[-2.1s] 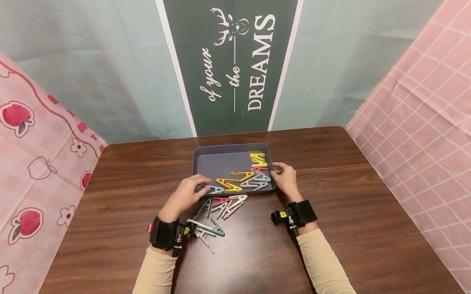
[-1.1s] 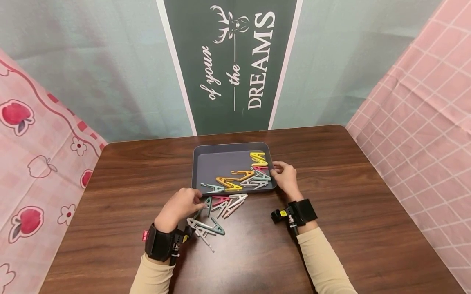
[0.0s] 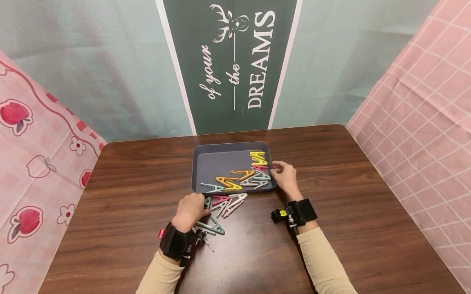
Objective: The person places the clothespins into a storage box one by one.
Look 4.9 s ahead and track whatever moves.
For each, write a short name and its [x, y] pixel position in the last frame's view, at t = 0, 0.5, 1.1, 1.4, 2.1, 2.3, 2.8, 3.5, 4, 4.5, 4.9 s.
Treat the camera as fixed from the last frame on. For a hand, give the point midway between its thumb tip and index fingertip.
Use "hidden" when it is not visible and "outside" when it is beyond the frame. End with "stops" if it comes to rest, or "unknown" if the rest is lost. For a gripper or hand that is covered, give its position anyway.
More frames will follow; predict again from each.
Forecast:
dark teal clothespin: [208, 203] [205, 203] [206, 199] [206, 194] [208, 183] [208, 180] [210, 174] [213, 172] [213, 175] stops
left hand: [209, 214] [203, 214] [207, 206] [207, 198] [210, 187] [210, 183] [213, 176] [215, 176] stops

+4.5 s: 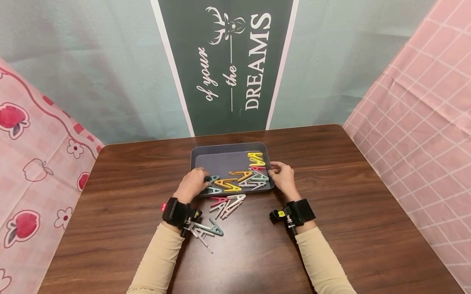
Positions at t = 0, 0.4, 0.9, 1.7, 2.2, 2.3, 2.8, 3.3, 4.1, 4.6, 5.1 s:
left hand: [214, 181] [214, 180] [215, 180] [214, 185] [221, 193] [222, 194] [228, 198] [229, 206] [221, 206] [220, 209] [219, 210]

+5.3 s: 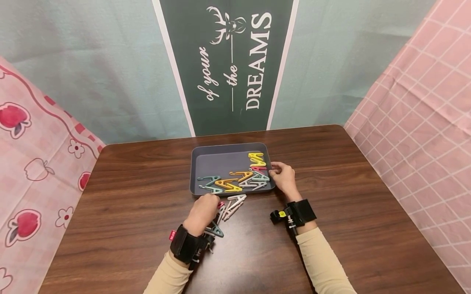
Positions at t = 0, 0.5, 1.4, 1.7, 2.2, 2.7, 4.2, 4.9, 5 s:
red clothespin: [222, 204] [221, 207] [223, 203] [222, 198] [215, 188] [213, 180] [209, 171] stops
left hand: [219, 210] [219, 211] [222, 210] [223, 203] [217, 193] [214, 184] [211, 172] stops

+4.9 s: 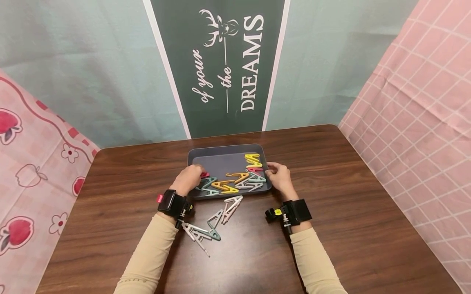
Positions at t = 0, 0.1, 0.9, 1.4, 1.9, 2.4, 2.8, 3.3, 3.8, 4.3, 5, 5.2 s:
light gray clothespin: [216, 218] [216, 218] [216, 218] [216, 218] [216, 218] [216, 218] [216, 218] [216, 218] [219, 213] [219, 212] [218, 205] [218, 203]
left hand: [205, 176] [205, 176] [210, 173] [214, 179] [217, 189] [222, 199] [226, 204] [219, 217] [220, 221] [219, 221] [219, 212] [221, 210]

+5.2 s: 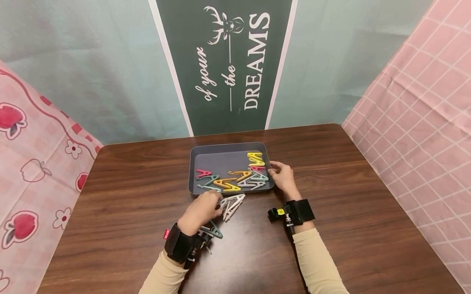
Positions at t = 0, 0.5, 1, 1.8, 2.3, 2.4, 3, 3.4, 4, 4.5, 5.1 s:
light gray clothespin: [222, 203] [220, 196] [215, 187] [208, 171] stops
left hand: [224, 209] [223, 199] [218, 189] [211, 173] [211, 166] [211, 165] [210, 168] [210, 167] [210, 166] [212, 169] [216, 177]

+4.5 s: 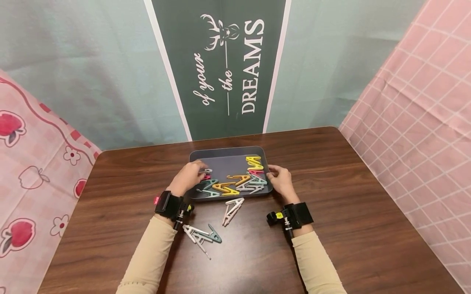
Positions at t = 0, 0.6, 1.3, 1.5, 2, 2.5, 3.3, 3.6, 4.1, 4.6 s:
teal clothespin: [213, 235] [213, 235] [213, 235] [213, 235] [213, 235] [213, 235] [216, 235] [217, 234] [221, 228] [220, 225]
left hand: [210, 172] [214, 180] [216, 193] [217, 196] [217, 209] [221, 229] [217, 240] [217, 239] [223, 232] [221, 231]

